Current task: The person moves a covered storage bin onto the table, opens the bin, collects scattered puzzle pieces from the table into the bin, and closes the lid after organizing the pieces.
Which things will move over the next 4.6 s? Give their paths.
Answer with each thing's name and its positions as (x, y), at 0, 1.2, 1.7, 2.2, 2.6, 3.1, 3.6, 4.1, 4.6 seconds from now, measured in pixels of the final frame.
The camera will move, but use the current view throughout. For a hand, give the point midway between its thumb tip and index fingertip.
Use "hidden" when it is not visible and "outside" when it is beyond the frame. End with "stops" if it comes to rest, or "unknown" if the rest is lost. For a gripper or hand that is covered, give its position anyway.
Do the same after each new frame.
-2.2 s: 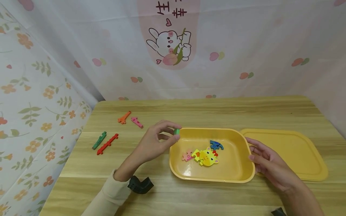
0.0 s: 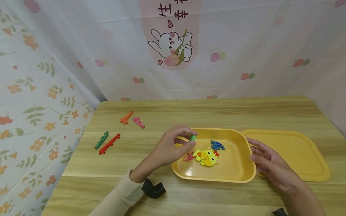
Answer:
light green puzzle piece: (192, 138) (192, 143) (191, 144) (192, 146) (193, 147) (192, 167) stops
left hand: (198, 141) (200, 147) (200, 147) (201, 148) (201, 150) (201, 149) (198, 147) (184, 135) (171, 127)

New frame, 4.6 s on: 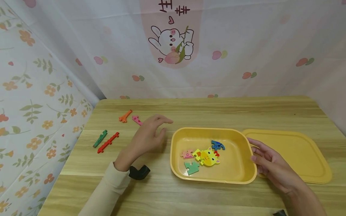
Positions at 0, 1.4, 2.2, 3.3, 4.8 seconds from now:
long bright pink puzzle piece: (137, 121) hidden (144, 125) (142, 119) (144, 117)
left hand: (171, 127) (146, 123) (148, 125) (145, 120) (148, 116)

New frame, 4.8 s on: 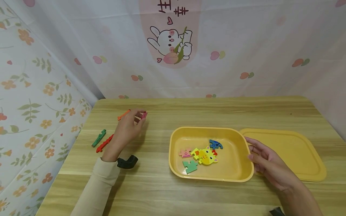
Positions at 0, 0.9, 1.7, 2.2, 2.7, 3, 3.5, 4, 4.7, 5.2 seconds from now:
long bright pink puzzle piece: (143, 116) (146, 115) (148, 119) (151, 122) (153, 121) (153, 121) (158, 124) (162, 126) (166, 128) (168, 130)
left hand: (147, 116) (149, 113) (152, 114) (155, 117) (156, 117) (157, 117) (162, 119) (166, 121) (170, 124) (173, 125)

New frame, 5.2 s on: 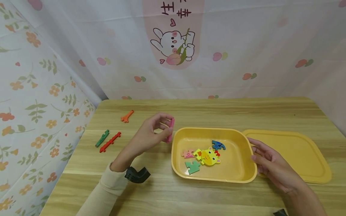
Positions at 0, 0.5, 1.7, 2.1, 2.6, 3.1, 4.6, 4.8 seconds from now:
long bright pink puzzle piece: (171, 130) (173, 130) (183, 138) (187, 136) (191, 141) (191, 145) (187, 148) (187, 148)
left hand: (176, 125) (177, 126) (188, 135) (191, 137) (196, 143) (198, 147) (196, 148) (195, 147)

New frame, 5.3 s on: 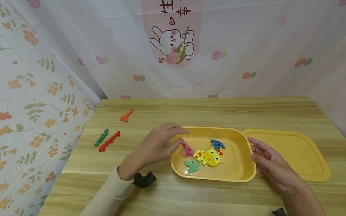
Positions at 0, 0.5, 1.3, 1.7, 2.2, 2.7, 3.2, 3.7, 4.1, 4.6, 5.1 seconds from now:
left hand: (187, 138) (175, 127) (155, 117) (147, 113) (137, 114) (133, 116) (131, 117) (131, 117) (131, 116) (131, 115) (135, 114)

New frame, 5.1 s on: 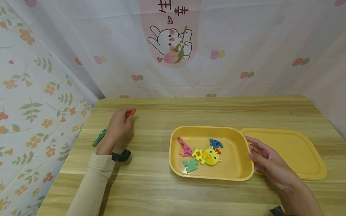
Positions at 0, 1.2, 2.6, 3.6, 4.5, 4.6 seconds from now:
orange puzzle piece: (131, 114) (141, 116) (154, 121) (163, 124) (172, 127) (172, 128)
left hand: (133, 113) (143, 112) (158, 118) (167, 122) (175, 125) (176, 125)

